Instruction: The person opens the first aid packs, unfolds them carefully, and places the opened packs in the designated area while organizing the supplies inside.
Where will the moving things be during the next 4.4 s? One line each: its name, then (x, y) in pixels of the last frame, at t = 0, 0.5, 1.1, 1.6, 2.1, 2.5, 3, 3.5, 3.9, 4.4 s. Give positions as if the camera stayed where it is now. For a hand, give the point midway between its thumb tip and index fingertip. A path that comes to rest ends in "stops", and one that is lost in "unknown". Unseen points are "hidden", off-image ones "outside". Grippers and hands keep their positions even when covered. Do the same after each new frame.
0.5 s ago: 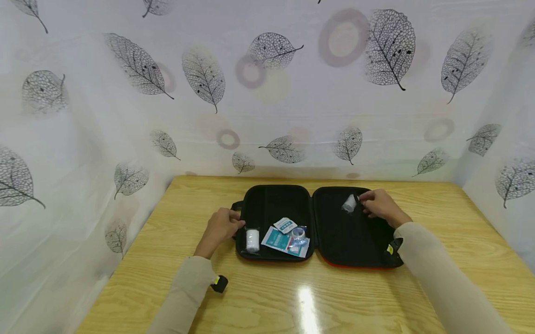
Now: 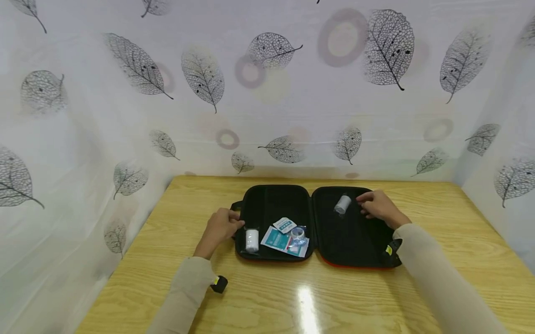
small white and blue wipe packet: (284, 225) (284, 225) (284, 225) (284, 225) (284, 225) (284, 225) (284, 226) (287, 222) (295, 214) (322, 204)
right hand: (360, 202) (359, 195) (327, 211) (306, 220) (299, 223) (295, 224) (293, 226) (296, 223) (304, 214) (332, 206)

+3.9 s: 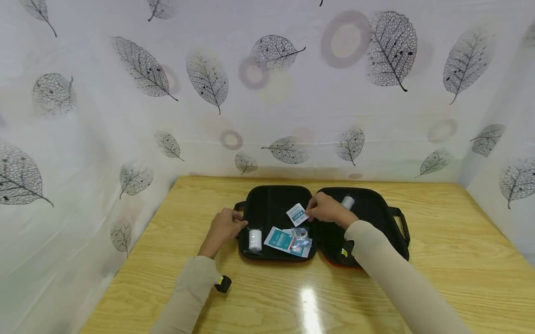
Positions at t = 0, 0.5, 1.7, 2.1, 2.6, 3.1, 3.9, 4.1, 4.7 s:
small white and blue wipe packet: (298, 214) (325, 204) (373, 211) (371, 213) (367, 218) (364, 218) (353, 217) stops
right hand: (307, 215) (334, 206) (384, 215) (381, 220) (378, 223) (373, 223) (366, 222) (367, 221) (356, 210)

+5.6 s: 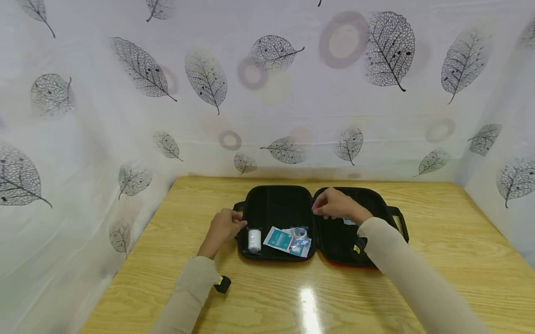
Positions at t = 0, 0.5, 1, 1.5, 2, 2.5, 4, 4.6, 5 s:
right hand: (314, 211) (303, 220) (300, 224) (299, 227) (298, 231) (299, 230) (294, 238) (297, 231) (299, 225)

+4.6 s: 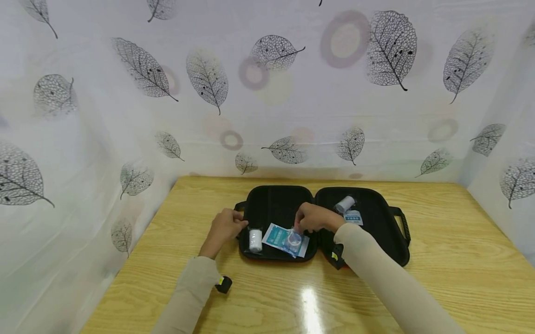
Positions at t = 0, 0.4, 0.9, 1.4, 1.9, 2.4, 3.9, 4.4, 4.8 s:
tape roll in clear blue wrapper: (293, 240) (295, 235) (311, 222) (343, 215) (374, 217) (386, 222) (366, 236) (363, 237) (359, 239)
right hand: (298, 231) (300, 225) (319, 214) (353, 207) (384, 210) (398, 216) (379, 230) (377, 231) (374, 231)

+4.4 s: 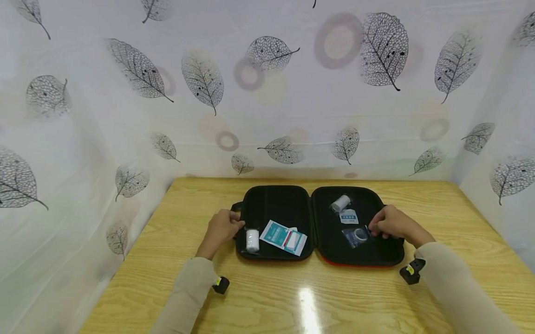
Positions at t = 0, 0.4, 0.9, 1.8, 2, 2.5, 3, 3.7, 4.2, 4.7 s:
wrapped white gauze roll: (252, 241) (252, 241) (252, 241) (252, 241) (252, 241) (253, 243) (248, 230) (248, 203) (254, 200) (257, 202)
left hand: (241, 223) (242, 222) (240, 220) (245, 228) (244, 229) (244, 231) (234, 227) (237, 206) (244, 204) (248, 206)
right hand: (373, 229) (370, 229) (388, 218) (393, 230) stops

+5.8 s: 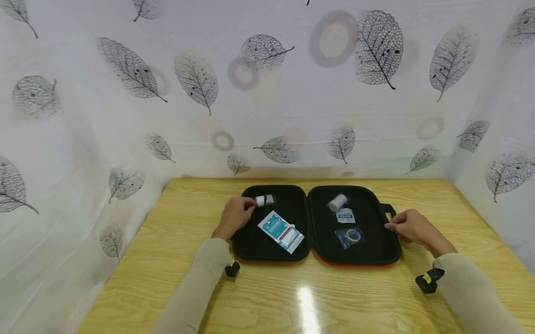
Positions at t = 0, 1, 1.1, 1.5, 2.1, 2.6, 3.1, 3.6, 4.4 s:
teal and white dressing packet: (281, 232) (281, 232) (281, 232) (281, 232) (281, 232) (282, 234) (280, 230) (264, 216) (239, 211)
left hand: (255, 206) (261, 204) (260, 205) (255, 207) (259, 222) (262, 226) (259, 225) (245, 214) (222, 210)

